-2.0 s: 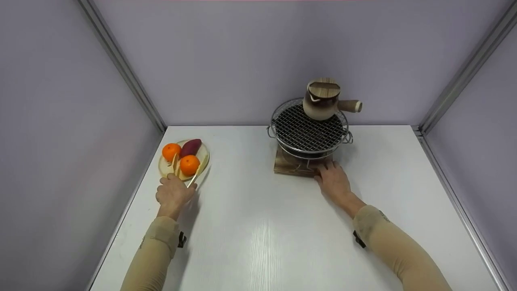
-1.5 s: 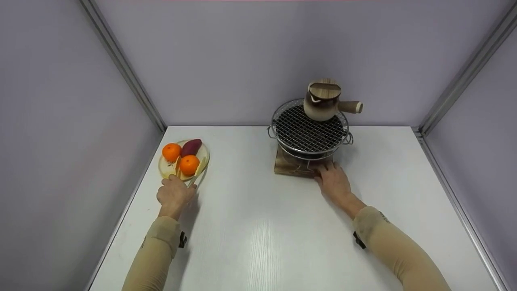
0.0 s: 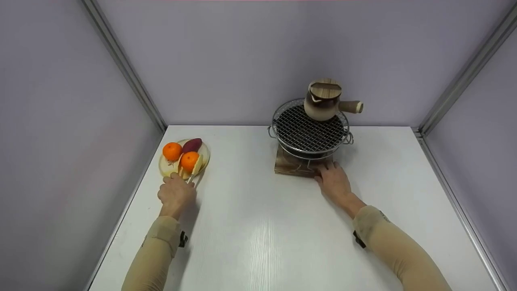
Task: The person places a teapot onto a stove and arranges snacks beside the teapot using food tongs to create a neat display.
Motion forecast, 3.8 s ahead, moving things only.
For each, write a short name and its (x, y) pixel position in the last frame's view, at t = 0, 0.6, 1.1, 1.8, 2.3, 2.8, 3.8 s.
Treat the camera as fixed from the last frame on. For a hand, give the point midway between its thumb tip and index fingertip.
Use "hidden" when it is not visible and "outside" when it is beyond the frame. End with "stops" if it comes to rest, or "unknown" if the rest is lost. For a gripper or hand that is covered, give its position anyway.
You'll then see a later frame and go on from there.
yellow-tipped food tongs: (187, 173) (193, 170) (201, 166) (205, 162) (211, 158) (218, 154) (241, 146)
orange mandarin: (191, 162) (199, 158) (208, 153) (215, 147) (222, 143) (230, 139) (254, 131)
left hand: (182, 183) (188, 180) (194, 176) (200, 170) (205, 166) (213, 162) (234, 152)

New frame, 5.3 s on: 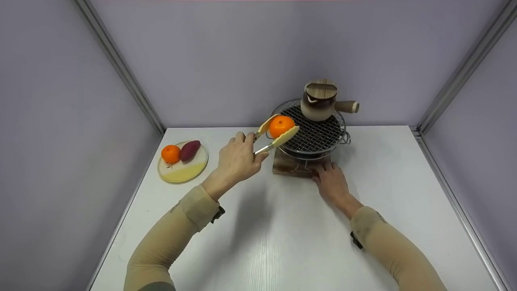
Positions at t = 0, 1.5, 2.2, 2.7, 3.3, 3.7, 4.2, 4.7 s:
yellow-tipped food tongs: (267, 141) (297, 140) (305, 141) (306, 141) (305, 141) (305, 142) (301, 141) (297, 142)
orange mandarin: (282, 128) (313, 131) (322, 135) stops
left hand: (259, 147) (288, 141) (298, 144) (299, 143) (298, 145) (299, 146) (294, 144) (290, 145)

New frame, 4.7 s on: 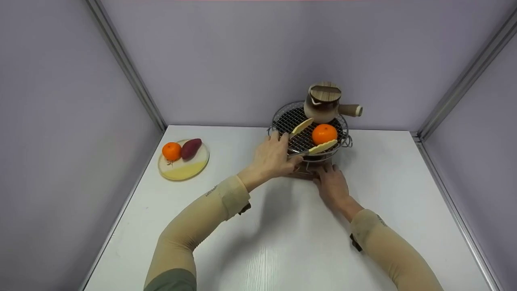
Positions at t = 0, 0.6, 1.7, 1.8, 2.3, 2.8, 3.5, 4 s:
yellow-tipped food tongs: (300, 143) (290, 141) (269, 141) (267, 141) (257, 141) (247, 141) (234, 141) (224, 144)
left hand: (293, 147) (282, 145) (264, 147) (262, 146) (252, 146) (244, 146) (230, 146) (220, 149)

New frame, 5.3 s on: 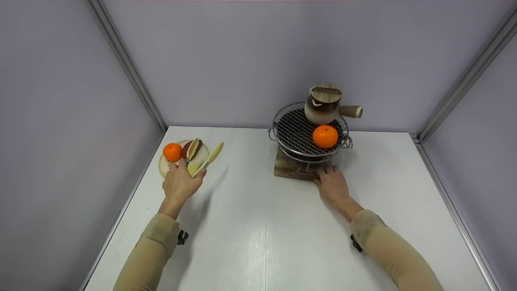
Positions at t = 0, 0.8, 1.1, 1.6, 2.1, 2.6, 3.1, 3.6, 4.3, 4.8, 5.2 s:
yellow-tipped food tongs: (197, 162) (184, 165) (179, 166) (172, 167) (164, 166) (161, 168) (162, 166) (163, 165) (166, 163) (164, 163) (160, 162)
left hand: (193, 165) (179, 173) (175, 174) (168, 175) (161, 175) (159, 175) (160, 172) (161, 171) (163, 170) (161, 171) (159, 170)

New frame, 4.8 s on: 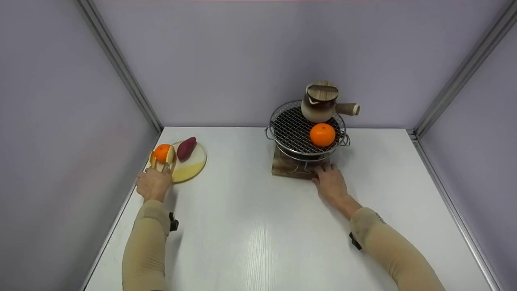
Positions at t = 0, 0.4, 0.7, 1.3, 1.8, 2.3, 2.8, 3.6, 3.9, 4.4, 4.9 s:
yellow-tipped food tongs: (160, 165) (157, 164) (160, 163) (161, 160) (167, 154) (173, 151) (183, 148) (200, 143) (204, 142) (216, 139) (227, 137)
orange mandarin: (164, 153) (161, 152) (165, 150) (167, 147) (175, 139) (183, 136) (195, 132) (215, 127) (220, 126) (235, 123) (246, 121)
left hand: (157, 173) (155, 172) (157, 170) (157, 168) (164, 160) (170, 157) (178, 154) (194, 149) (199, 145) (211, 145) (223, 144)

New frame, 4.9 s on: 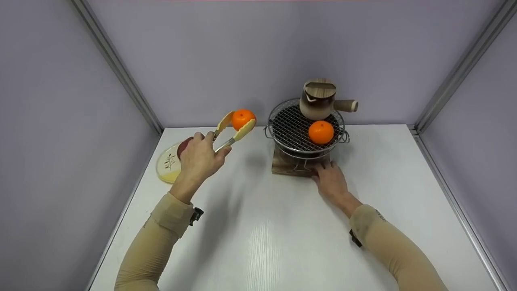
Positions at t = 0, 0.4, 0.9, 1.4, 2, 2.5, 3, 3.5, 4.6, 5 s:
yellow-tipped food tongs: (225, 137) (233, 137) (243, 137) (252, 138) (261, 138) (269, 141) stops
orange mandarin: (243, 120) (253, 121) (264, 122) (273, 123) (283, 125) (289, 129) (293, 131) stops
left hand: (221, 144) (230, 143) (239, 143) (248, 143) (257, 142) (264, 145) (267, 146) (267, 147) (266, 147) (264, 145)

